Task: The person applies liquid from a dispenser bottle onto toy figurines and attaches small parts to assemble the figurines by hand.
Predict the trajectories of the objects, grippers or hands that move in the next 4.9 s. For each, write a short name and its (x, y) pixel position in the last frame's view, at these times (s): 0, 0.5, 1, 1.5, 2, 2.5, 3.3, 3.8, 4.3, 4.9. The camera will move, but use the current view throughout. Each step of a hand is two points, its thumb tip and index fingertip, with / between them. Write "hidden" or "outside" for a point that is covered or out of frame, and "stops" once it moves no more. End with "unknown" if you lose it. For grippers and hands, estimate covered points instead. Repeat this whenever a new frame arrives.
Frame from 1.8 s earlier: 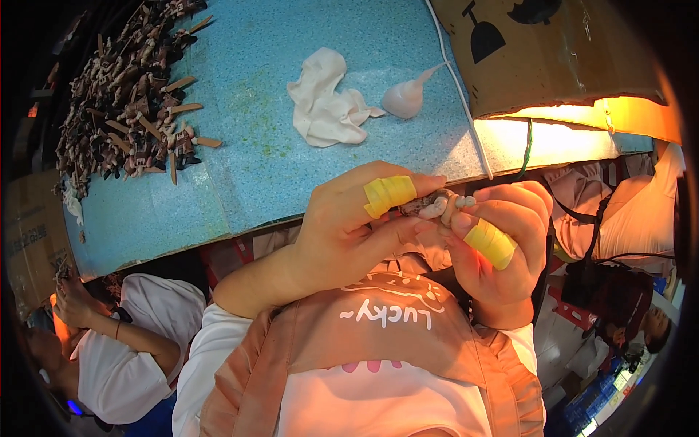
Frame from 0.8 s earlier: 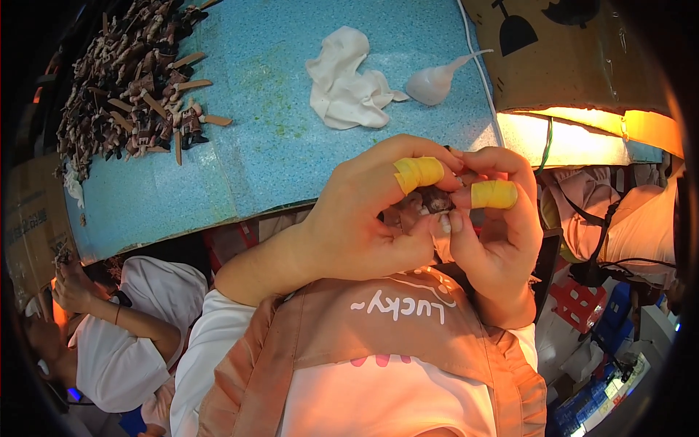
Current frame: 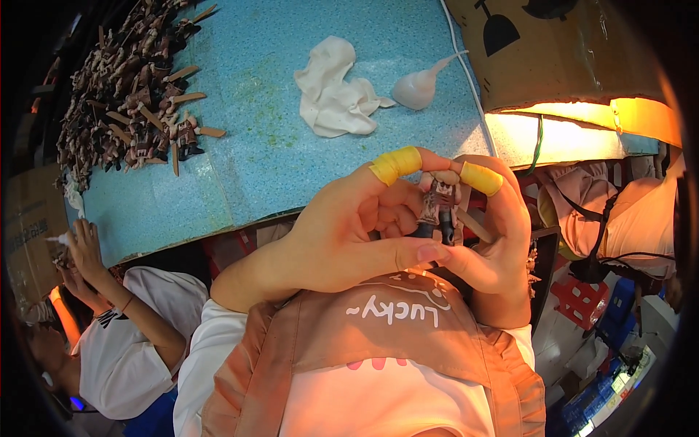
toy figurine with sword: (440, 205) (433, 200) (432, 188) (420, 180) (432, 176) (429, 194) (410, 188) outside hidden hidden
left hand: (430, 255)/(441, 163) (431, 245)/(432, 159) (432, 237)/(430, 150) (416, 225)/(428, 141) (429, 219)/(440, 139) (425, 239)/(433, 149) (395, 237)/(408, 131) outside outside unknown
right hand: (429, 247)/(455, 170) (421, 247)/(446, 172) (424, 235)/(444, 161) (408, 222)/(434, 153) (422, 218)/(437, 147) (424, 237)/(442, 152) (420, 259)/(424, 135) (437, 137)/(456, 106) (439, 140)/(452, 122) (432, 131)/(445, 118)

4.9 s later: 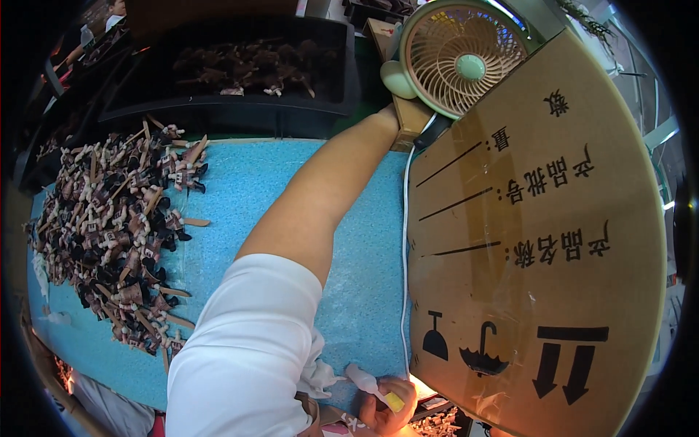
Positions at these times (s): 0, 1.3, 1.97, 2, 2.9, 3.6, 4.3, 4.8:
toy figurine with sword: (176, 358) (176, 358) (176, 358) (176, 358) hidden (179, 329) (259, 390) (308, 414)
white glue dispenser bottle: (363, 379) (363, 379) (363, 379) (363, 379) (363, 379) (363, 379) (374, 379) outside
left hand: (442, 113)/(455, 96) (38, 206)/(44, 213) (47, 135)/(42, 131) (47, 134)/(43, 131) (217, 332)/(211, 305) (193, 330)/(196, 317) (241, 386)/(242, 349) (311, 429)/(310, 395)
right hand: (372, 392)/(383, 390) (389, 366)/(400, 357) (388, 372)/(390, 367) (389, 371)/(391, 366) (371, 378)/(381, 368) (380, 377)/(399, 359) (361, 367)/(378, 351) outside/(343, 419)

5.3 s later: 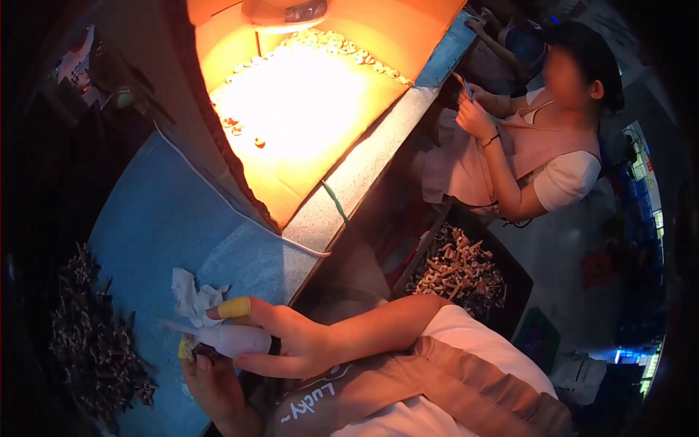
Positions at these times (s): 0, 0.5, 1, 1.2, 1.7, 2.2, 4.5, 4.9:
toy figurine with sword: (203, 352) (206, 351) (193, 354) (185, 344) (169, 323) (175, 323) (197, 332) (197, 330)
white glue dispenser bottle: (235, 341) (247, 340) (251, 338) (261, 346) (277, 344) (270, 358) (269, 347) (266, 344)
left hand: (198, 360)/(190, 329) (197, 358)/(188, 331) (185, 361)/(179, 334) (171, 345)/(177, 319) (171, 334)/(178, 309) (177, 339)/(176, 310) (193, 344)/(192, 316) (195, 339)/(194, 312)
right hand: (244, 364)/(214, 310) (251, 364)/(232, 313) (252, 356)/(229, 317) (252, 361)/(232, 326) (268, 360)/(245, 323) (261, 370)/(239, 337) (266, 358)/(247, 335) (265, 353)/(241, 329)

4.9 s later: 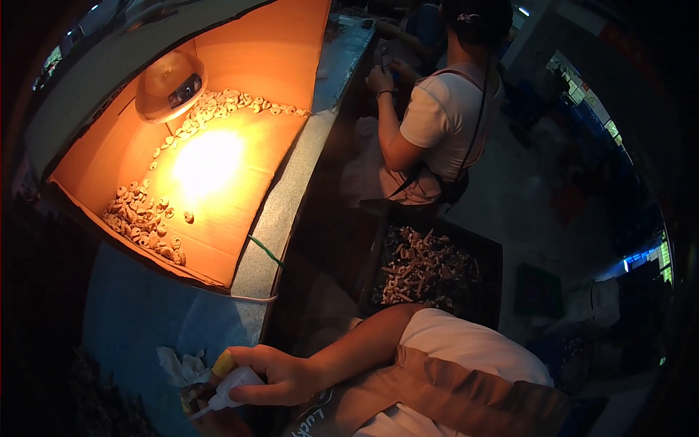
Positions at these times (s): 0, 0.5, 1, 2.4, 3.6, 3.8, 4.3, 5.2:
toy figurine with sword: (197, 398) (196, 388) (210, 388) (208, 389) (203, 393) (199, 405) (196, 405) (230, 381)
white glue dispenser bottle: (235, 389) (237, 366) (257, 420) (260, 411) (183, 327) (177, 331) (172, 342) (172, 342)
left hand: (194, 404)/(187, 383) (216, 401)/(188, 381) (228, 391)/(198, 382) (225, 391)/(196, 383) (216, 396)/(196, 387) (213, 405)/(190, 399) (203, 408)/(185, 398) (243, 385)/(219, 371)
right hand: (238, 397)/(216, 382) (265, 359)/(247, 329) (293, 414)/(281, 402) (287, 402)/(281, 400) (194, 333)/(185, 315) (192, 331)/(176, 314) (219, 218)/(214, 208) (240, 365)/(225, 350)

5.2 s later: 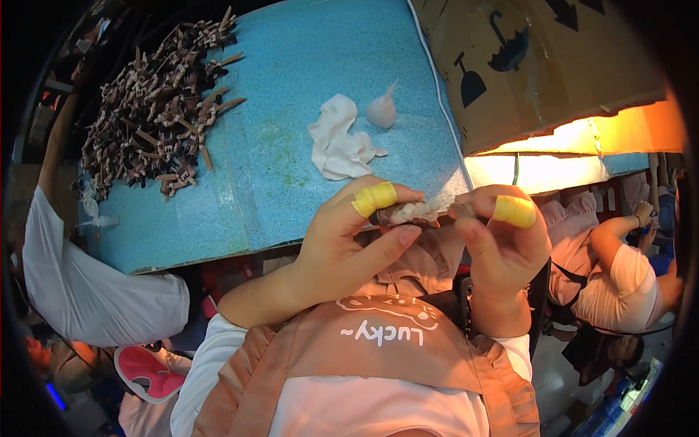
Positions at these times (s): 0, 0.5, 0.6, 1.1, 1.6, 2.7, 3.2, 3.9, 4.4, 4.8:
small beige figurine collar part: (458, 210) (430, 207) (432, 206) (432, 204) (424, 204) hidden (418, 186) (419, 198) hidden hidden
left hand: (409, 232)/(415, 196) (407, 240)/(413, 201) (405, 237)/(412, 197) (404, 232)/(412, 190) (404, 231)/(410, 188) (392, 238)/(410, 198) (402, 225)/(405, 173) (415, 254)/(417, 184) (389, 246)/(385, 174) (384, 248)/(378, 175)
right hand: (452, 225)/(477, 205) (426, 224)/(443, 203) (428, 221)/(444, 203) (430, 216)/(446, 199) (424, 223)/(439, 205) (417, 232)/(419, 208) (400, 241)/(421, 179) (404, 260)/(425, 191) (392, 250)/(418, 185) (387, 256)/(412, 192)

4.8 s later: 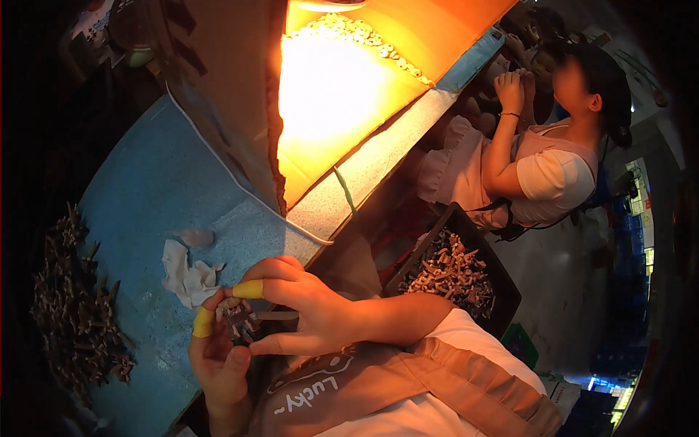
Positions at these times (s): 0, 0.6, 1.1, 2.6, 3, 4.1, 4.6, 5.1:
toy figurine with sword: (240, 320) (240, 324) (246, 310) (198, 308) (51, 191) hidden hidden hidden
toy figurine with sword: hidden hidden hidden (52, 273) (58, 260) (77, 230) (90, 328) (169, 347)
white glue dispenser bottle: (197, 237) (197, 237) (197, 237) (197, 237) (197, 237) (204, 242) (227, 237) (249, 297)
left hand: (242, 355)/(219, 291) (244, 361)/(217, 299) (237, 345)/(229, 280) (205, 323)/(189, 279) (42, 181)/(50, 193) (102, 224)/(88, 214) (108, 305)/(99, 285) (183, 296)/(202, 279)
right hand: (260, 351)/(239, 296) (263, 355)/(237, 298) (276, 342)/(248, 276) (258, 329)/(235, 264) (240, 281)/(219, 255) (231, 276)/(210, 245) (242, 255)/(243, 246) (275, 301)/(267, 281)

